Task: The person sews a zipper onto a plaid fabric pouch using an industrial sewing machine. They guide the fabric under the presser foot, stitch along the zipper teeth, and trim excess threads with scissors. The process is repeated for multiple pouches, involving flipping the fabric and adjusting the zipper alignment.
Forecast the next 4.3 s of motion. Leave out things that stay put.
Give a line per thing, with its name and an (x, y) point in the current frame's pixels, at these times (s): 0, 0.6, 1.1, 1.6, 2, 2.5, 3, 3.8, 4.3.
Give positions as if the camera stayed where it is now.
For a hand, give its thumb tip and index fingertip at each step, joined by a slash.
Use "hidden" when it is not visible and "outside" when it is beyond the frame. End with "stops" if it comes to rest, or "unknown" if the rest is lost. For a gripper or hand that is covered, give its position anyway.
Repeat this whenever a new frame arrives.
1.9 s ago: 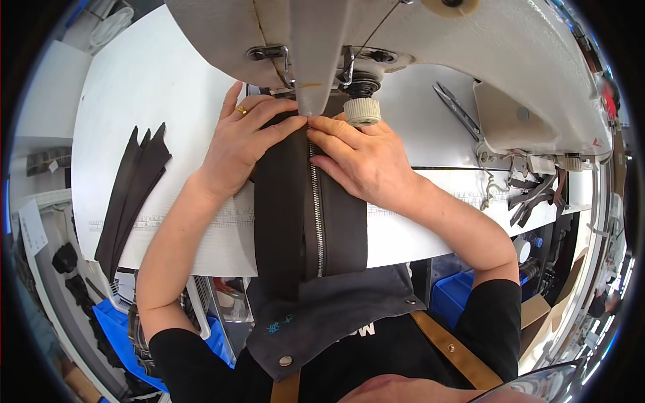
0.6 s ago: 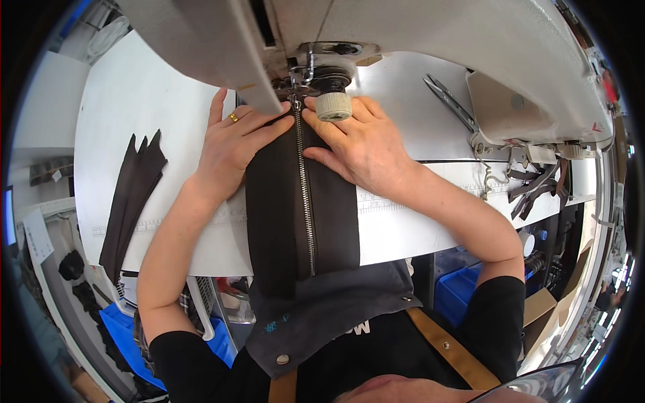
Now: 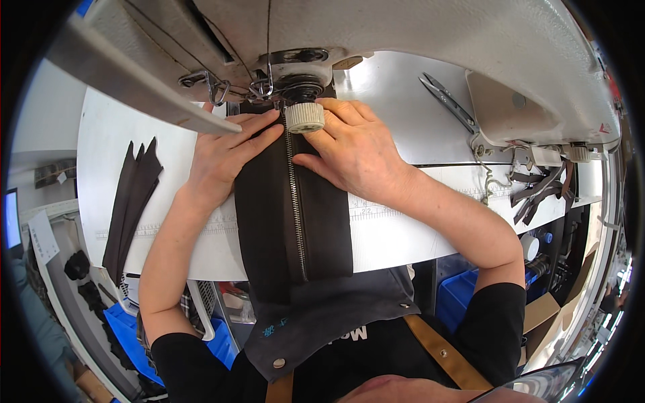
left hand: (257, 150)/(275, 126) (255, 153)/(286, 124) (258, 149)/(289, 118) (263, 155)/(283, 119) (269, 158)/(284, 120) (274, 160)/(284, 118) (262, 147)/(289, 117) (255, 147)/(287, 117) (262, 149)/(285, 118)
right hand: (301, 159)/(306, 130) (302, 162)/(308, 96) (306, 172)/(311, 99) (397, 193)/(420, 116) unknown

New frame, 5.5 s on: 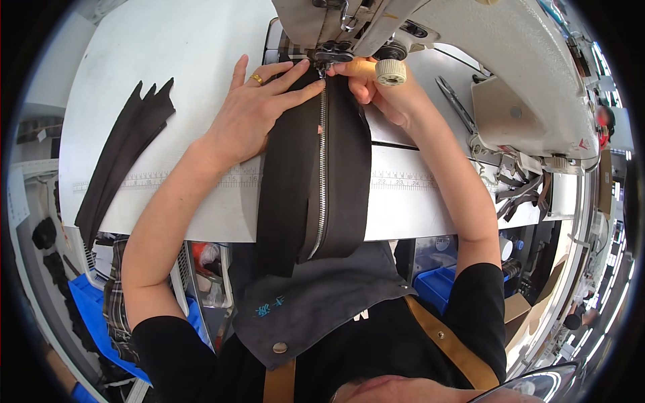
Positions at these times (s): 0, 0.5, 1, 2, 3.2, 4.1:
dark zipper panel with plaid ends: (319, 166) (318, 164) (318, 165) (321, 161) (319, 162) (316, 180)
left hand: (278, 110)/(319, 84) (280, 115)/(311, 100) (281, 116)/(313, 105) (273, 111)/(316, 95) (301, 149)/(311, 132) (264, 208)/(295, 198)
right hand: (338, 65)/(330, 68) (327, 81)/(327, 71) (330, 80)/(331, 68) (336, 73)/(336, 63) (379, 105)/(370, 85) (367, 318)/(363, 283)

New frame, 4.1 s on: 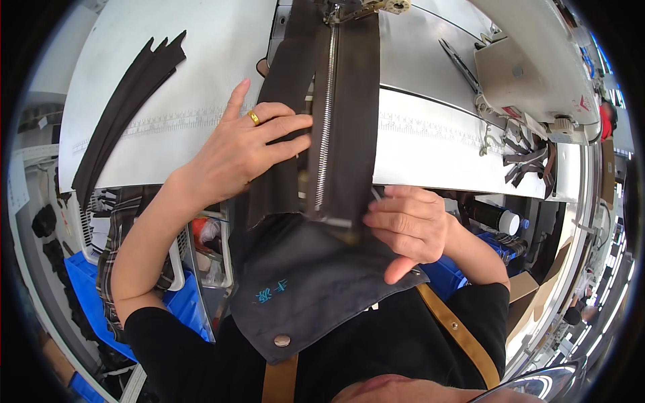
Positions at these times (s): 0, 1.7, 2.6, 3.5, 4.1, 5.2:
dark zipper panel with plaid ends: (324, 119) (329, 105) (328, 101) (329, 80) (330, 69) (325, 74)
left hand: (269, 152)/(302, 141) (286, 133)/(309, 115) (314, 63)/(321, 42) (310, 82)/(325, 45) (310, 77)/(322, 41) (309, 44)/(316, 34)
right hand: (378, 272)/(374, 232) (340, 194)/(320, 161) (340, 200)/(321, 171) (338, 195)/(322, 159) (351, 130)/(324, 103) (375, 47)/(363, 39)

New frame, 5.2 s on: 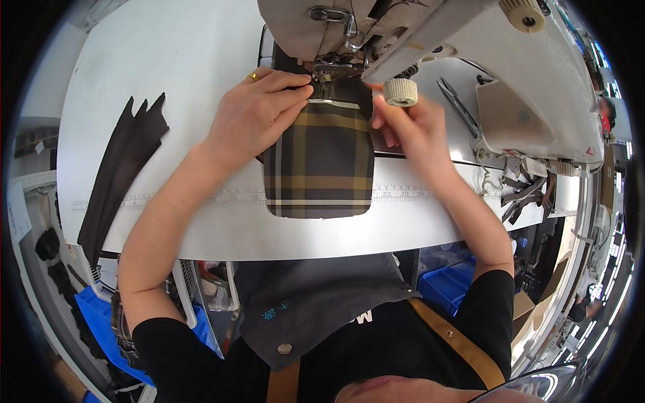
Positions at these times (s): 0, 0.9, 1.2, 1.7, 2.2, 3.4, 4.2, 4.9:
left hand: (299, 102)/(306, 88) (304, 86)/(305, 82) (306, 86)/(303, 81) (307, 83)/(306, 78) (303, 85)/(306, 81) (291, 98)/(307, 94) (290, 85)/(306, 82) (283, 82)/(288, 77)
right hand: (371, 102)/(358, 91) (339, 106)/(337, 101) (325, 96)/(329, 91) (316, 185)/(322, 157) (329, 178)/(321, 158) (357, 117)/(326, 94) (352, 102)/(326, 86) (465, 111)/(469, 91)

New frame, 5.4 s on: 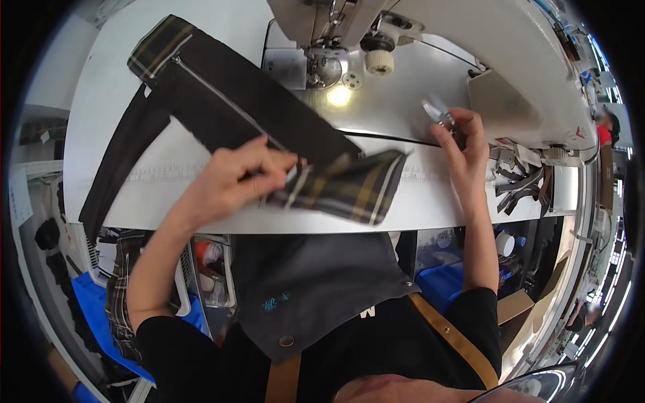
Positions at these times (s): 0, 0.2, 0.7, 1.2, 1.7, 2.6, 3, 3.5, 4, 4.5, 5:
dark zipper panel with plaid ends: (252, 123) (245, 142) (242, 140) (241, 140) (193, 160) hidden hidden hidden hidden hidden hidden
metal thread snips: (441, 117) (376, 144) (344, 124) (444, 100) stops
plaid panel with white-edged slit: hidden hidden hidden hidden hidden (156, 246) (118, 260) (186, 231) (222, 174) (266, 165) (263, 160)
left hand: (277, 178)/(272, 176) (269, 214)/(269, 214) (273, 218)/(273, 215) (235, 232)/(263, 216) (158, 168)/(158, 147) (140, 234)/(136, 233) (129, 279)/(132, 281) unknown
right hand: (433, 124)/(444, 112) (383, 150)/(386, 130) (355, 130)/(357, 117) (323, 239)/(290, 195) (385, 181)/(378, 142) (453, 105)/(451, 87) (338, 209)/(328, 149) (260, 266)/(242, 124) (257, 217)/(250, 221) (339, 236)/(330, 224) (309, 176)/(291, 159)

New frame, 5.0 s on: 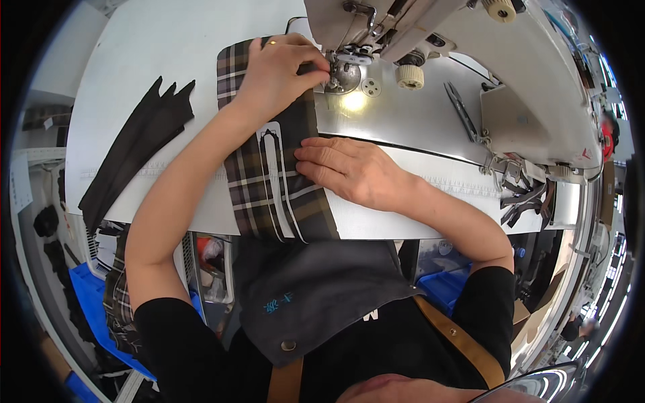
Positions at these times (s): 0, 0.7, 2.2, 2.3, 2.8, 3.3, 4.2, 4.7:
plaid panel with white-edged slit: (277, 161) (316, 142) (330, 146) (329, 146) (331, 147) (330, 146) (333, 146) (341, 152)
left hand: (319, 74)/(316, 69) (304, 92)/(305, 74) (318, 126)/(326, 91) (316, 127)/(321, 95) (321, 127)/(323, 96) (317, 110)/(323, 92) (324, 117)/(328, 88) (324, 119)/(329, 91)
right hand: (322, 181)/(306, 163) (359, 114)/(347, 99) (358, 105)/(357, 99) (327, 109)/(322, 99) (390, 82)/(393, 80) (347, 120)/(343, 111) (348, 120)/(353, 94) (358, 120)/(361, 89)

